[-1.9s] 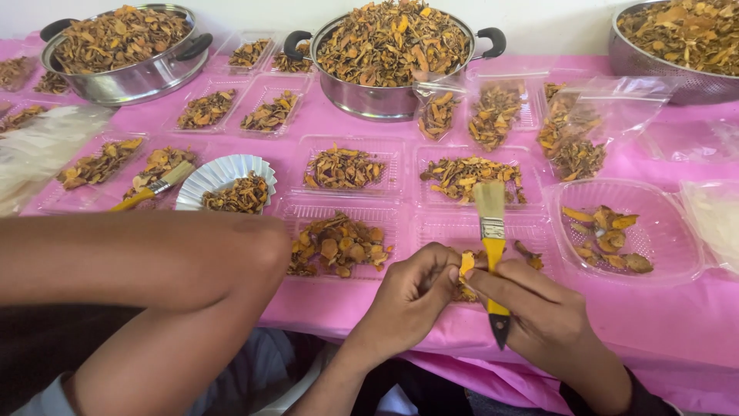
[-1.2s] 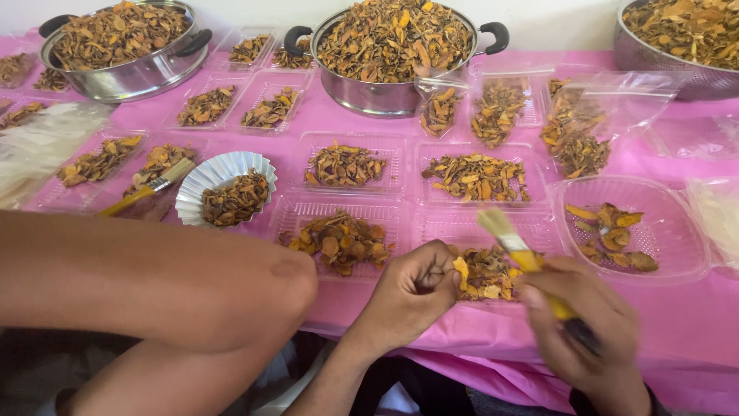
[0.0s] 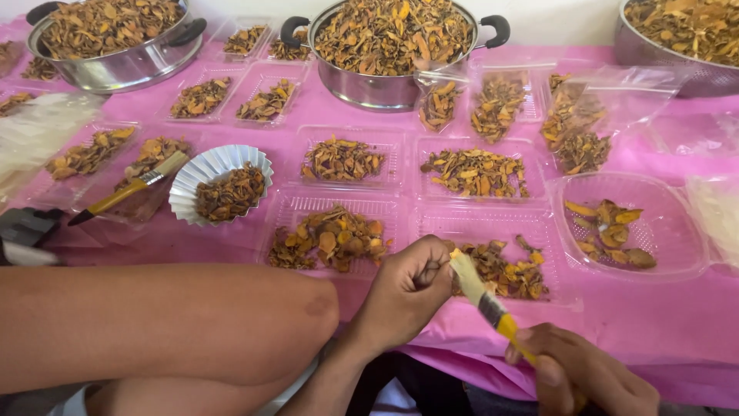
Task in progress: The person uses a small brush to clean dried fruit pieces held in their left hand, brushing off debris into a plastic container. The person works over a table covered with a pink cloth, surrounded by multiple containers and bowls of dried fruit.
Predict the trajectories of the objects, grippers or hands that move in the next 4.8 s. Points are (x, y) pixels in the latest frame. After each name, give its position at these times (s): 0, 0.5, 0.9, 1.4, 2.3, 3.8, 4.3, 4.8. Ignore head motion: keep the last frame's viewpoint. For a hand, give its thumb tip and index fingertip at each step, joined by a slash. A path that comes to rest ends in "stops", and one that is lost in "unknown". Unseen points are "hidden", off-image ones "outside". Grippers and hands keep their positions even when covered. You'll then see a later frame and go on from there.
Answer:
yellow-handled paintbrush: (512, 332) (492, 252) (640, 198) (522, 218) (510, 226) (494, 307) (510, 314) (490, 315)
dried orange-yellow slice: (455, 254) (462, 267) (590, 216) hidden hidden hidden hidden hidden
dried orange-yellow slice: hidden hidden hidden hidden (457, 249) (436, 241) (441, 244) (438, 251)
left hand: (457, 272)/(460, 281) (461, 284)/(449, 296) (436, 260)/(446, 263) (431, 255)/(433, 265) (447, 258)/(448, 263) (441, 255)/(425, 274) (442, 258)/(421, 275) (442, 265)/(433, 277)
right hand: (545, 351)/(523, 340) (467, 283)/(467, 264) (600, 213)/(595, 220) (478, 262)/(470, 245) (468, 245)/(467, 245) (521, 331)/(482, 327) (547, 349)/(503, 336) (528, 346)/(488, 326)

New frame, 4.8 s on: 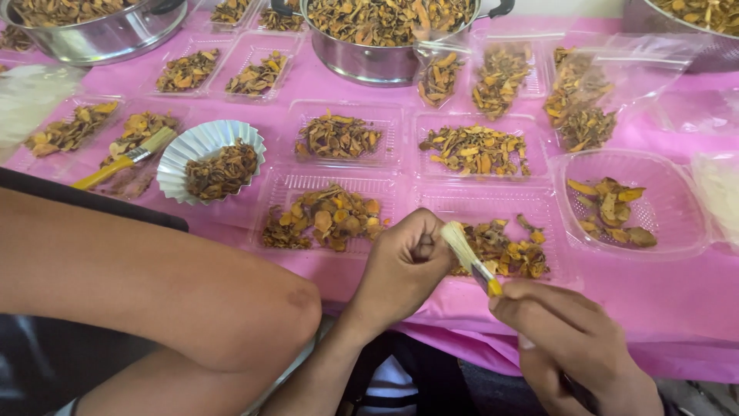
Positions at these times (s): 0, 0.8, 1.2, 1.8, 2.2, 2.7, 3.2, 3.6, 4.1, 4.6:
yellow-handled paintbrush: (501, 297) (512, 310) (558, 255) (502, 222) (497, 224) (516, 321) (534, 310) (535, 313) (556, 304) (524, 322)
dried orange-yellow slice: (447, 231) (452, 231) (455, 233) (463, 249) (462, 250) (451, 239) (453, 239) (454, 246) stops
left hand: (450, 245)/(441, 257) (452, 255)/(438, 256) (453, 241)/(438, 259) (457, 250)/(464, 256) (457, 252)/(445, 265) (456, 252)/(436, 258) (450, 264)/(446, 262) (455, 258)/(437, 264) (450, 258)/(444, 265) (443, 264)/(438, 263)
right hand: (541, 328)/(500, 308) (544, 333)/(507, 322) (531, 281)/(515, 252) (473, 257)/(467, 248) (479, 244)/(462, 229) (540, 344)/(508, 341) (557, 337)/(524, 331) (556, 333)/(527, 330) (593, 332)/(549, 327) (550, 342)/(527, 350)

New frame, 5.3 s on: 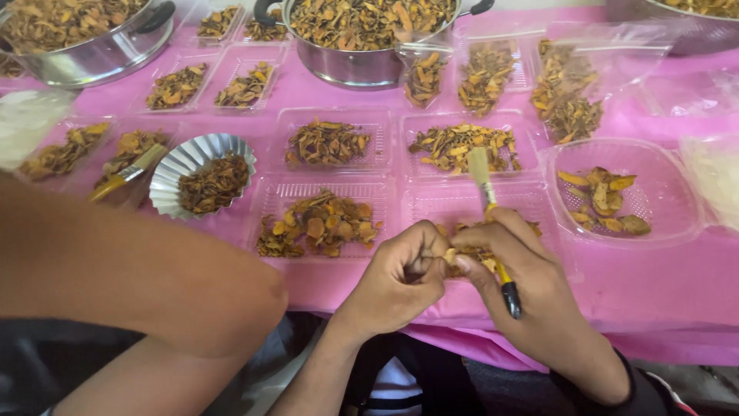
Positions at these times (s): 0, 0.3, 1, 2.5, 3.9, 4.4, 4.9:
yellow-handled paintbrush: (495, 230) (660, 177) (512, 208) (489, 197) (525, 298) (508, 308) (523, 295)
dried orange-yellow slice: (453, 257) (604, 186) hidden hidden hidden hidden hidden
dried orange-yellow slice: hidden hidden hidden (447, 243) (434, 227) stops
left hand: (444, 267)/(436, 272) (437, 243)/(438, 246) (435, 241)/(439, 244) (445, 255)/(436, 266) (432, 240)/(417, 254) stops
right hand: (466, 260)/(456, 246) (612, 184)/(618, 187) (501, 252)/(467, 236) (457, 235)/(454, 229) (539, 322)/(510, 317) (510, 313)/(486, 315) (546, 320)/(507, 298)

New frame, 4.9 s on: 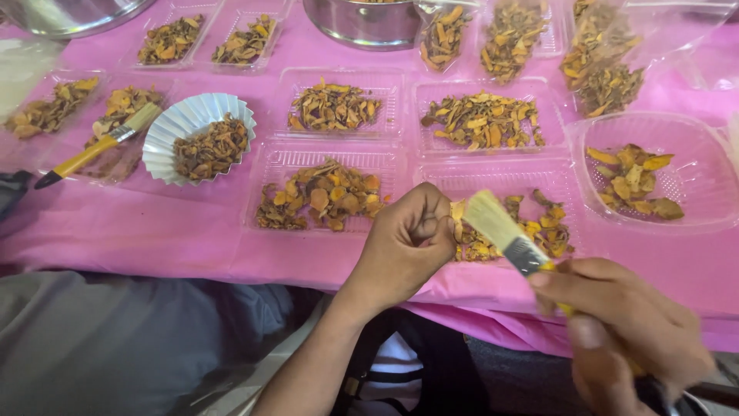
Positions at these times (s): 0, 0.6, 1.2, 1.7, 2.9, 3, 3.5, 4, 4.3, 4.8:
yellow-handled paintbrush: (557, 288) (514, 224) (521, 219) (513, 229) (579, 272) (552, 282) (532, 303) (499, 306) (505, 309) (534, 305)
dried orange-yellow slice: (458, 210) (457, 209) (474, 206) (457, 219) (451, 206) (454, 207) (456, 207) (445, 198) (447, 200) (459, 211)
left hand: (453, 224)/(435, 239) (455, 223)/(444, 238) (460, 223)/(459, 233) (460, 227)/(433, 245) (450, 223)/(424, 240) (447, 228)/(427, 241) (454, 223)/(429, 242) (452, 224)/(430, 239) (450, 223)/(427, 241) (456, 241)/(432, 247)
right hand: (584, 318)/(537, 289) (465, 243)/(466, 218) (492, 220)/(490, 214) (487, 229)/(482, 226) (580, 296)/(612, 253) (545, 307)/(561, 262) (547, 327)/(515, 316) (509, 369)/(476, 331) (522, 372)/(481, 333) (550, 326)/(515, 321)

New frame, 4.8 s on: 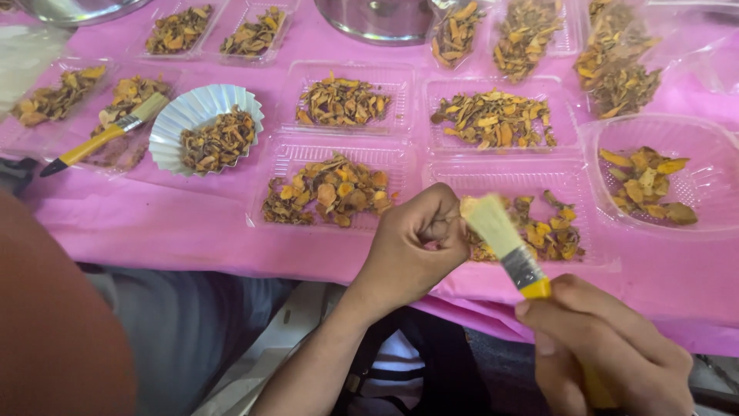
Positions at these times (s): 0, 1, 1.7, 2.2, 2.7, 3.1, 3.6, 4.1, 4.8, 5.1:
yellow-handled paintbrush: (543, 303) (565, 215) (611, 194) (503, 188) (532, 193) (528, 198) (535, 294) (563, 298) (529, 308) (568, 255)
dried orange-yellow slice: (468, 207) (522, 222) hidden hidden hidden hidden hidden hidden hidden hidden
dried orange-yellow slice: hidden hidden hidden hidden (474, 222) (473, 226) (458, 213) (466, 215) (464, 214) (480, 223)
left hand: (464, 237)/(440, 243) (490, 244)/(491, 246) (461, 221)/(466, 224) (458, 221)/(464, 224) (468, 224)/(472, 235) (470, 241)/(458, 249) (457, 229)/(445, 235) (460, 228)/(446, 237) (458, 229)/(455, 236) (469, 231)/(461, 242)
right hand: (558, 324)/(523, 318) (531, 233)/(530, 224) (574, 226)/(543, 205) (463, 249)/(473, 234) (485, 226)/(477, 219) (482, 236)/(477, 228) (550, 297)/(513, 273) (594, 304)/(565, 261) (538, 310)/(508, 275) (509, 248)/(517, 221)

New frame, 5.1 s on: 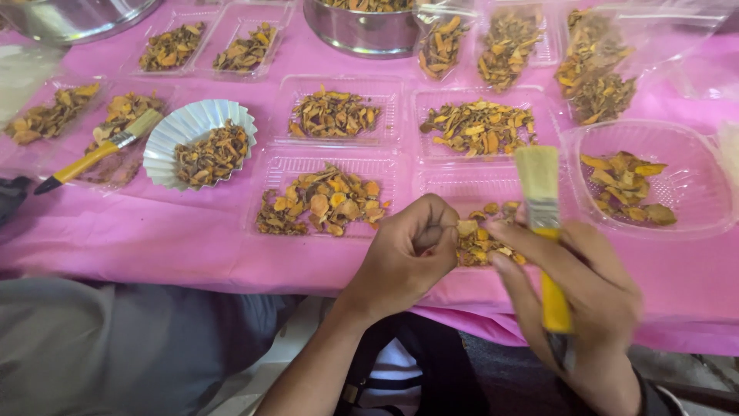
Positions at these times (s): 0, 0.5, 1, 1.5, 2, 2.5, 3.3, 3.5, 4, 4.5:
yellow-handled paintbrush: (550, 257) (522, 247) (550, 264) (548, 305) (533, 319) (564, 306) (674, 166) (573, 221) (478, 229) (514, 216)
dried orange-yellow slice: (466, 228) (473, 231) (464, 234) (461, 228) (463, 225) (462, 223) (621, 169) hidden hidden hidden
left hand: (456, 236)/(448, 247) (466, 243)/(466, 253) (458, 236)/(449, 250) (455, 231)/(443, 242) (453, 233)/(446, 242) (451, 230)/(438, 241) (440, 223)/(450, 215) (447, 224)/(454, 221) (443, 220)/(452, 218) (457, 221)/(458, 235)
right hand: (494, 251)/(500, 225) (485, 246)/(485, 235) (535, 266)/(518, 245) (548, 329)/(510, 298) (566, 334)/(524, 303) (584, 300)/(526, 297) (631, 171)/(624, 167) (539, 248)/(508, 219) (470, 265)/(451, 259) (470, 233)/(470, 226)

